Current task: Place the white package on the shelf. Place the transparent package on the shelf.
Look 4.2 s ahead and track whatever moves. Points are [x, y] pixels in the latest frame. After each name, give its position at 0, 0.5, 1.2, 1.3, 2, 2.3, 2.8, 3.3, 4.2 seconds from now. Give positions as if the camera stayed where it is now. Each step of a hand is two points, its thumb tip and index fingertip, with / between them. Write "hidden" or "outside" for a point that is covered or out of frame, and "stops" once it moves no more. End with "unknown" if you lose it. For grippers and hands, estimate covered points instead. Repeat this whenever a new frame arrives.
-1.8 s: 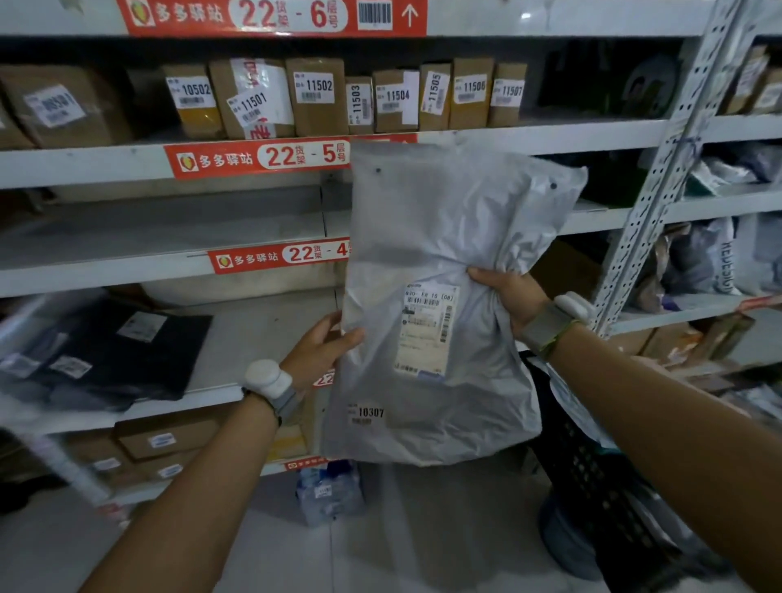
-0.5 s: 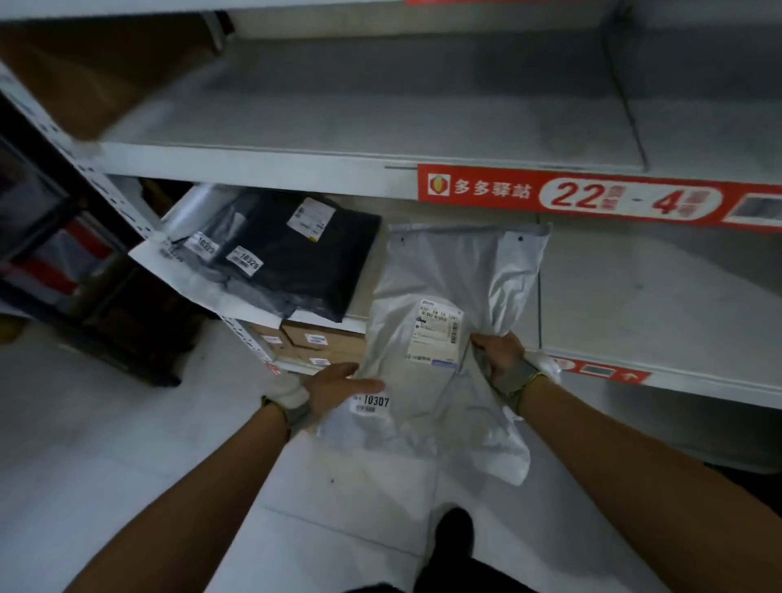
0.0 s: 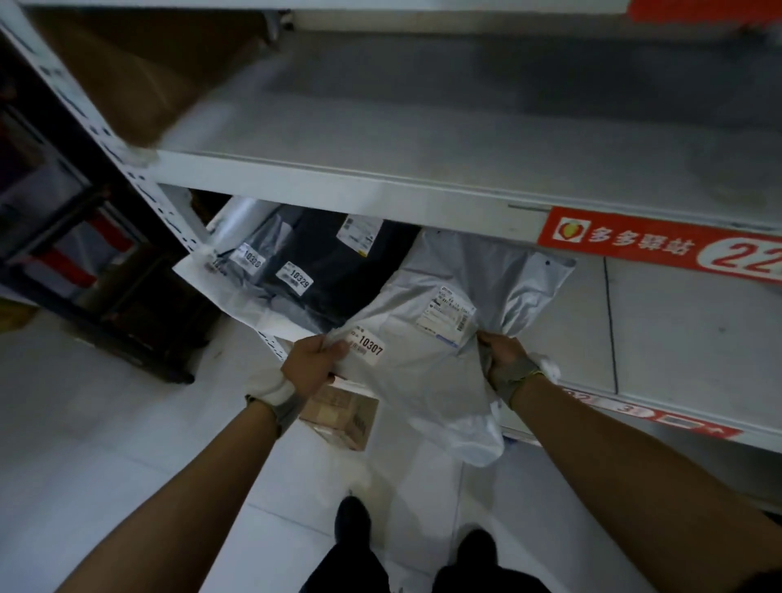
white plastic mailer bag: [437, 336] [236, 238] [222, 234] [228, 234] hidden hidden hidden hidden hidden
left hand: [345, 347]/[347, 352] [284, 293]/[288, 295] [275, 290]/[268, 301] [277, 290]/[260, 298] [445, 395]/[427, 358] [503, 416]/[470, 355] [553, 500]/[528, 423] outside/[661, 505] outside
right hand: [472, 339]/[474, 335] [424, 293]/[448, 295] [397, 317]/[419, 298] [404, 323]/[421, 307] [513, 382]/[515, 350] [551, 405]/[551, 362] [612, 509]/[617, 432] outside outside

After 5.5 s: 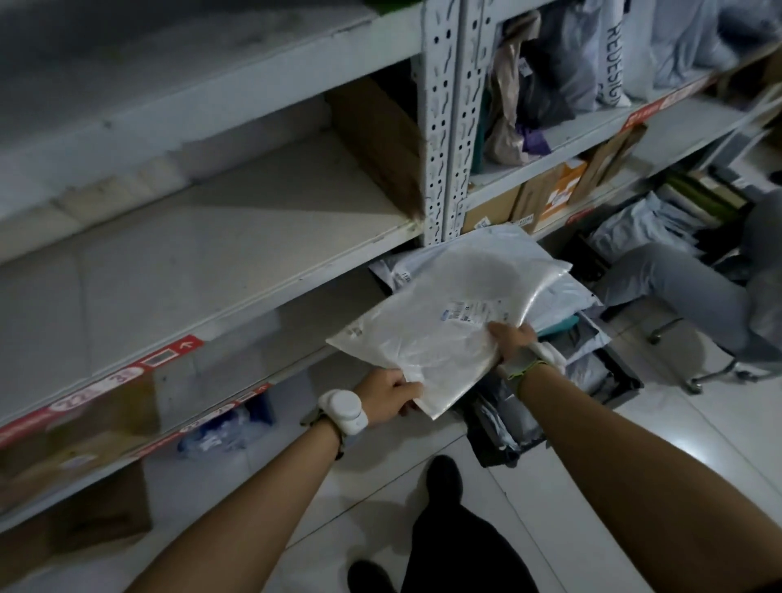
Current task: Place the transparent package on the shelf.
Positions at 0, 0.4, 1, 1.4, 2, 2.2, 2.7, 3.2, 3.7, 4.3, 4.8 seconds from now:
transparent glossy package: [450, 320] [364, 328] [110, 141] outside [11, 109] [58, 279] [74, 423] outside outside outside outside
left hand: [422, 386]/[410, 404] [282, 425]/[267, 406] outside outside outside outside outside outside outside outside outside
right hand: [488, 322]/[498, 317] [384, 337]/[388, 320] [114, 282]/[104, 236] outside/[44, 46] [24, 231]/[89, 207] [57, 351]/[87, 316] [80, 444]/[78, 412] outside outside outside outside

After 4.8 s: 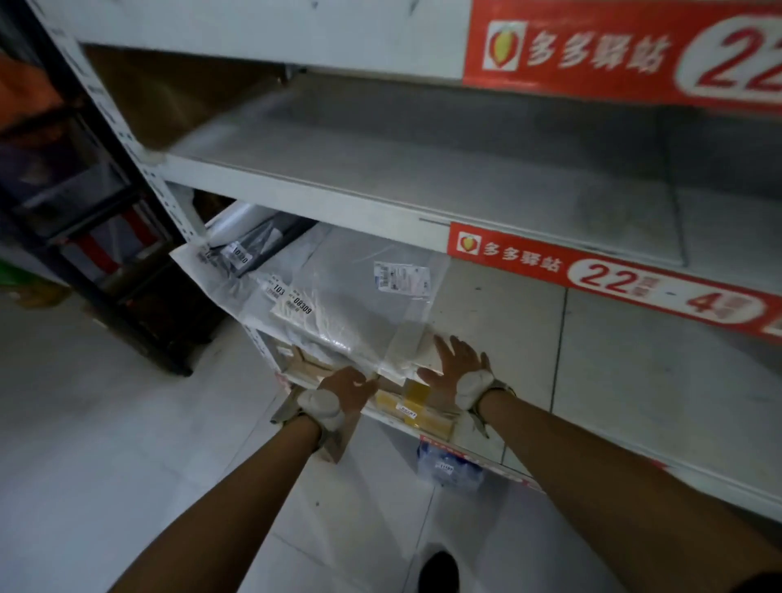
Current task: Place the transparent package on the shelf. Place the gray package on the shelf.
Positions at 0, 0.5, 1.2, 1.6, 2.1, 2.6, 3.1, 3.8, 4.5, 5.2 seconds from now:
left hand: [376, 381]/[363, 385] [475, 504]/[451, 420] outside outside outside outside outside outside unknown
right hand: [420, 368]/[436, 334] [537, 518]/[561, 448] outside outside outside outside outside outside unknown

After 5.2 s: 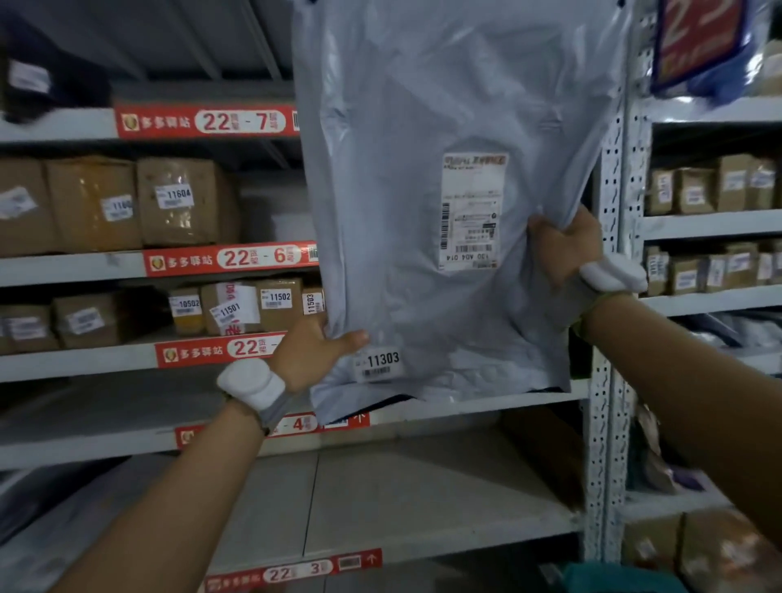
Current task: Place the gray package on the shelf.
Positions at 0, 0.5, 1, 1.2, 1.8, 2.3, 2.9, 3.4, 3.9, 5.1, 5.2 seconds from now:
gray plastic mailer bag: [452, 202] [453, 223] [425, 247] [416, 346] outside [252, 572] [194, 550] [143, 525] [108, 526] stops
left hand: [370, 334]/[368, 329] [352, 356]/[352, 327] [345, 337]/[345, 333] [333, 382]/[336, 374] outside/[261, 592] [207, 561]/[203, 550] [146, 542]/[147, 545] [112, 512]/[95, 523] [51, 536]/[32, 546] [100, 549]/[97, 571] [107, 549]/[103, 574]
right hand: [537, 214]/[531, 218] [537, 214]/[536, 201] [508, 253]/[512, 240] [485, 314]/[486, 302] [403, 571]/[414, 558] [320, 547]/[311, 551] [253, 552]/[250, 552] [180, 568]/[208, 543] [160, 536]/[201, 530] [158, 550]/[184, 528] [170, 554]/[193, 532]

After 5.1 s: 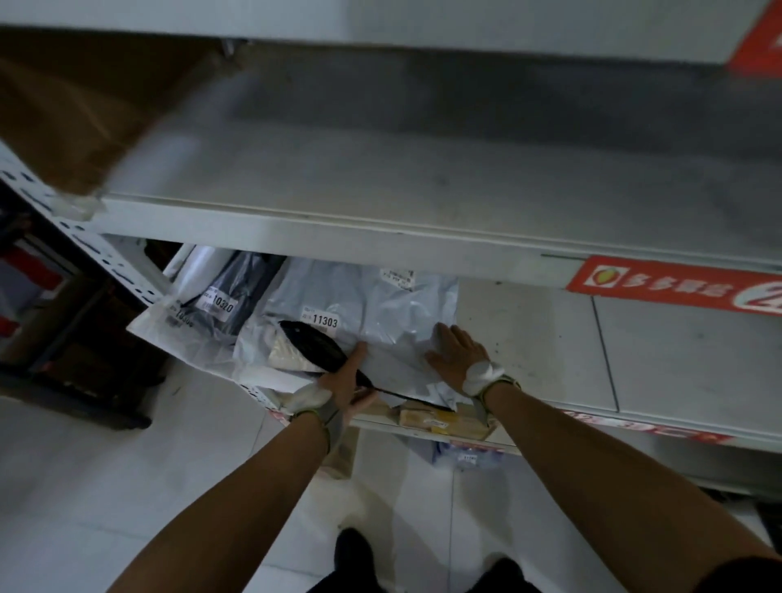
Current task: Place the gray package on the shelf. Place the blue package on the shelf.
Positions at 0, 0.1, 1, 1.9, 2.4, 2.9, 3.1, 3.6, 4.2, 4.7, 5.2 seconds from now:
gray plastic mailer bag: [367, 324] [372, 327] [384, 302] stops
left hand: [370, 347]/[364, 360] [386, 357]/[383, 377] [593, 467]/[556, 405] outside/[695, 509] outside outside outside outside outside outside unknown
right hand: [425, 351]/[440, 323] [443, 361]/[453, 333] [632, 451]/[639, 406] outside outside outside outside outside outside outside unknown

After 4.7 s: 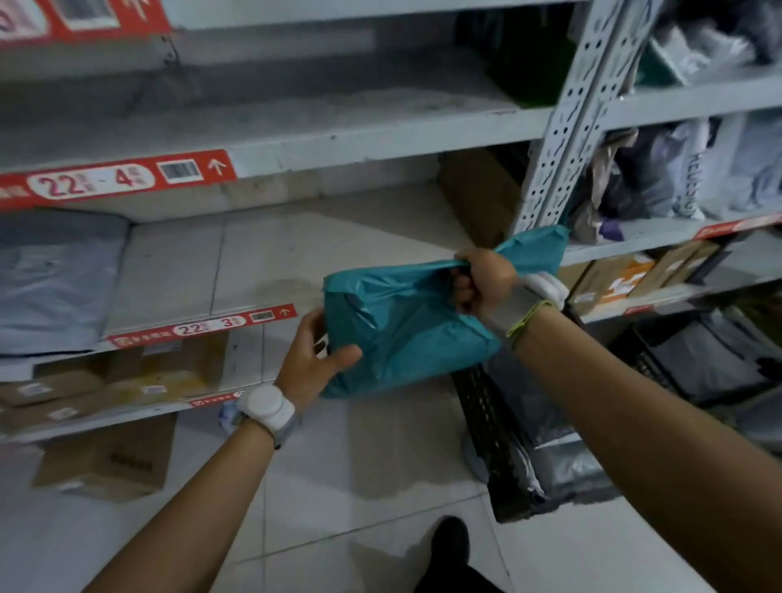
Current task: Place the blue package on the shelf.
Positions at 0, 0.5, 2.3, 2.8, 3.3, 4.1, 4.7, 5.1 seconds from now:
teal-blue package with black stripe: [422, 320] [286, 225] [282, 131] [289, 132] [293, 271] [183, 331] [92, 318] [72, 316]
left hand: [368, 345]/[340, 314] [46, 170]/[91, 226] [9, 205]/[25, 144] [39, 130]/outside [133, 275]/[123, 239] [85, 305]/[90, 296] outside outside
right hand: [456, 260]/[460, 272] [278, 29]/[233, 95] outside/[389, 49] [381, 71]/[394, 113] [369, 224]/[382, 242] [226, 287]/[236, 302] [143, 265]/[158, 271] [80, 300]/[126, 281]

